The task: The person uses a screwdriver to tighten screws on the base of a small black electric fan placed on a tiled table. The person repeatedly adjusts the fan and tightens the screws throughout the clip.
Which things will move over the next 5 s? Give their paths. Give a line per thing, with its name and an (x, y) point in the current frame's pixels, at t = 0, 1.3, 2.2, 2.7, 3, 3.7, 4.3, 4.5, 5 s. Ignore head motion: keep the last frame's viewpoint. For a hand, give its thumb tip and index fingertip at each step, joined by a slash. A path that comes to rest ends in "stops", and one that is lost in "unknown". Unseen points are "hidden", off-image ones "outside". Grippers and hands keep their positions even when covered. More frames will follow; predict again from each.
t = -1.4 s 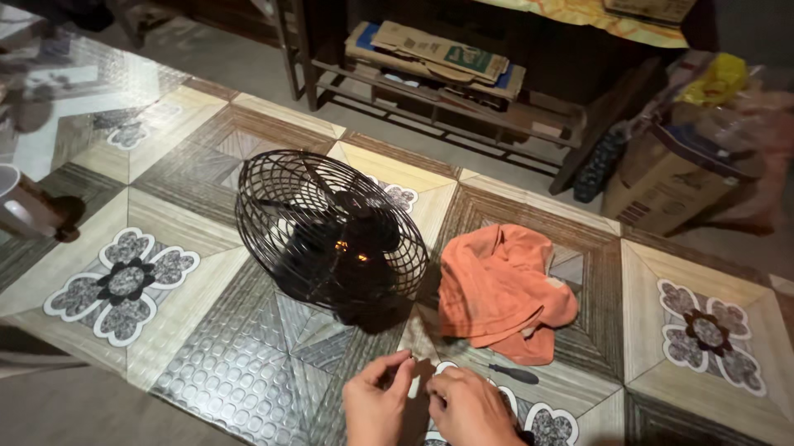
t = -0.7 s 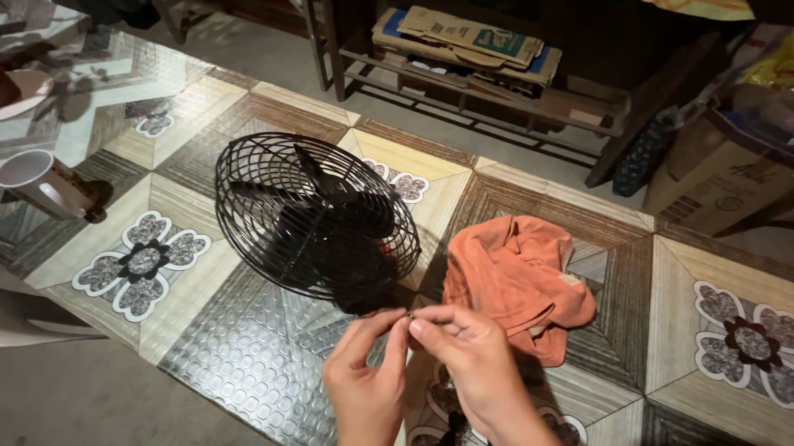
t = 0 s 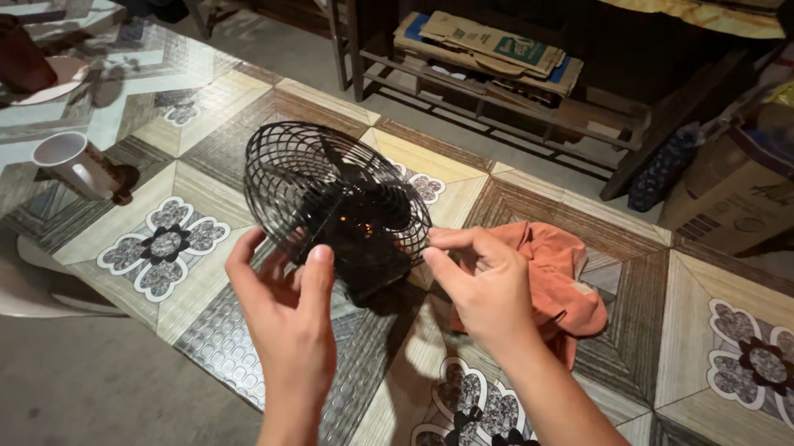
small black electric fan: (340, 211) (313, 198) (311, 199) (307, 200) (308, 200) (314, 200) (323, 201) (323, 200) (337, 207)
small metal screw: (427, 244) (288, 259) (281, 261) (285, 266) hidden hidden hidden hidden hidden
left hand: (318, 251)/(269, 224) (275, 290)/(297, 260) (272, 288)/(300, 261) (273, 291)/(299, 270) (280, 297)/(300, 270) (292, 283)/(307, 268) (312, 269)/(310, 273) (308, 262)/(310, 267) (353, 261)/(349, 268)
right hand: (431, 253)/(435, 244) (294, 270)/(305, 259) (289, 271)/(292, 270) (296, 276)/(296, 267) (298, 274)/(305, 266) (306, 271)/(311, 264) (357, 309)/(329, 275) (364, 309)/(327, 273) (403, 286)/(383, 263)

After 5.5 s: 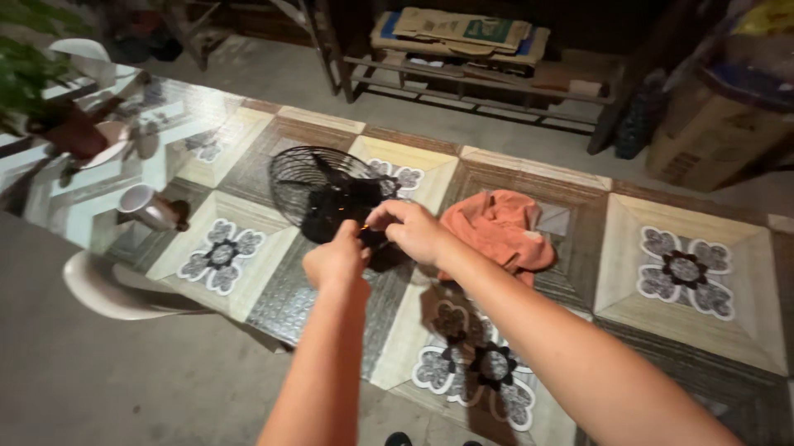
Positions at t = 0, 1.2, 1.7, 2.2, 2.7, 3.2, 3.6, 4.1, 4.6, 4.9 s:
small black electric fan: (337, 201) (341, 204) (329, 197) (326, 199) (325, 199) (333, 200) (333, 200) (332, 193) (321, 190) (316, 193)
left hand: (353, 221)/(358, 237) (380, 216)/(383, 226) (361, 227)/(370, 226) (364, 222)/(374, 218) (367, 222)/(374, 219) (364, 247)/(373, 246) (357, 276)/(330, 272) (361, 235)/(354, 223) (358, 248)/(350, 241) (366, 241)/(366, 237)
right hand: (388, 231)/(369, 222) (414, 232)/(402, 222) (370, 225)/(371, 214) (370, 228)/(367, 216) (371, 225)/(363, 215) (397, 231)/(393, 228) (431, 225)/(427, 221) (408, 199)/(394, 202) (390, 225)/(385, 219) (388, 229)/(383, 222)

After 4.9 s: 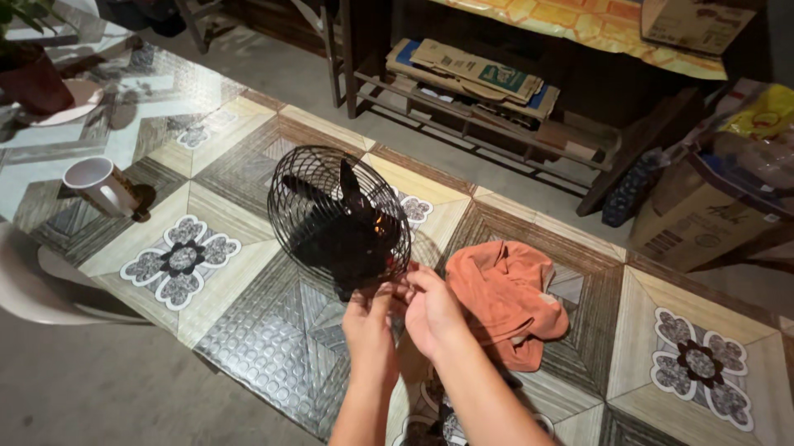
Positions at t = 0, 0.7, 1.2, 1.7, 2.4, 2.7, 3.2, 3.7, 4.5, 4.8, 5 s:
left hand: (384, 289)/(384, 283) (361, 281)/(372, 270) (360, 281)/(370, 270) (364, 279)/(378, 270) (371, 283)/(375, 272) (368, 290)/(370, 277) (363, 291)/(374, 280) (361, 297)/(360, 294) (346, 325)/(346, 306) (347, 322)/(351, 305) (349, 310)/(351, 295)
right hand: (411, 278)/(407, 269) (398, 281)/(394, 278) (469, 370)/(473, 356) (428, 293)/(425, 293) (401, 277)/(408, 274) (410, 295)/(416, 290) (394, 292)/(403, 290) (445, 362)/(451, 354) (361, 331)/(360, 319) (363, 309)/(364, 306) (364, 314)/(362, 300)

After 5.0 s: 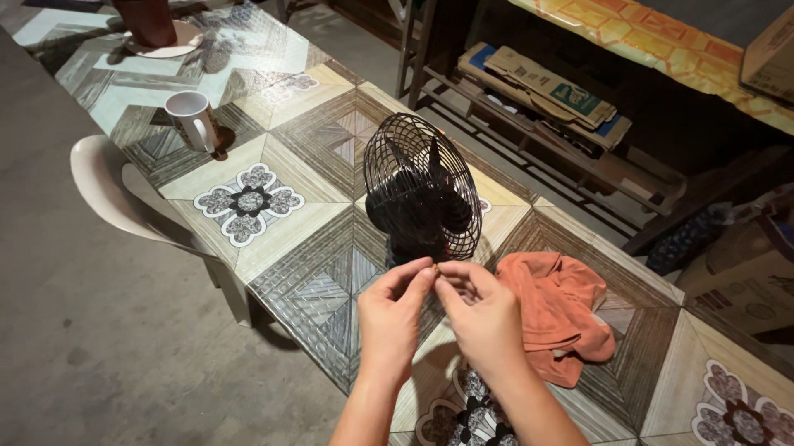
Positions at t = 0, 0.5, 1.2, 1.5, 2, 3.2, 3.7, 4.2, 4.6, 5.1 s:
small black electric fan: (421, 196) (421, 196) (421, 196) (421, 196) (421, 196) (423, 197) (421, 200) (416, 197) (414, 200) (403, 197)
left hand: (426, 274)/(428, 263) (434, 275)/(440, 270) (428, 278)/(432, 261) (427, 278)/(431, 262) (430, 282)/(435, 263) (426, 280)/(438, 266) (426, 272)/(445, 269) (438, 266)/(461, 269) (437, 268)/(454, 269) (424, 307)/(434, 306)
right hand: (439, 282)/(438, 269) (451, 274)/(458, 269) (451, 275)/(455, 268) (444, 266)/(451, 260) (444, 272)/(454, 260) (444, 264)/(456, 264) (444, 268)/(452, 266) (435, 266)/(450, 267) (445, 272)/(445, 262) (483, 275)/(480, 265)

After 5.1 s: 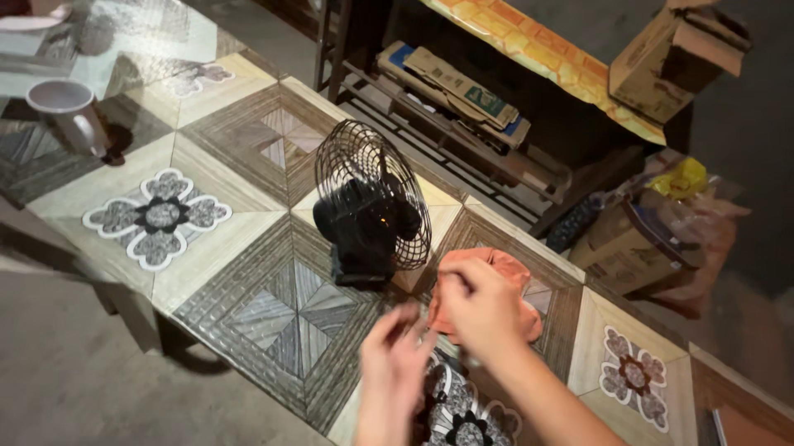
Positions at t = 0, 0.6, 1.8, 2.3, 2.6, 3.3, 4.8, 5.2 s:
small black electric fan: (371, 207) (386, 210) (384, 208) (383, 207) (389, 210) (421, 220) (418, 220) (429, 214)
small metal screw: hidden hidden (458, 253) (448, 258) (462, 255) (434, 258) hidden hidden
left hand: (393, 316)/(403, 314) (399, 272)/(385, 243) (404, 269)/(372, 230) (403, 270)/(373, 232) (393, 264)/(358, 233) (413, 248)/(408, 238) (424, 281)/(423, 265) (420, 264)/(450, 238)
right hand: (454, 282)/(449, 273) (453, 273)/(445, 268) (466, 264)/(462, 259) (456, 269)/(454, 263) (466, 267)/(465, 261) (439, 271)/(438, 265) (432, 268)/(445, 262) (435, 262)/(448, 267)

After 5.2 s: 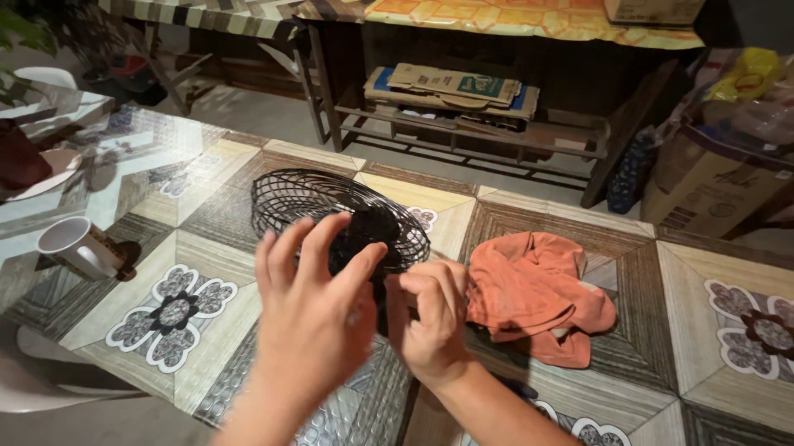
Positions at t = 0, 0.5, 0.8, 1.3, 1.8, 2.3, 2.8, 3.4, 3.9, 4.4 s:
small black electric fan: (341, 228) (346, 226) (352, 224) (353, 221) (350, 222) (349, 234) (347, 234) (355, 235) (358, 228) (361, 228)
left hand: (356, 290)/(376, 246) (379, 297)/(396, 267) (384, 295)/(399, 266) (386, 301)/(402, 268) (384, 302)/(391, 256) (395, 316)/(380, 280) (405, 313)/(382, 265) (392, 308)/(379, 285) (407, 315)/(370, 280) (423, 287)/(415, 250)
right hand: (389, 278)/(400, 279) (386, 284)/(401, 283) (391, 277)/(417, 270) (379, 285)/(428, 274) (377, 287)/(405, 277) (385, 280)/(407, 284) (386, 299)/(405, 289) (393, 283)/(418, 288) (392, 300)/(422, 288) (393, 297)/(418, 294)

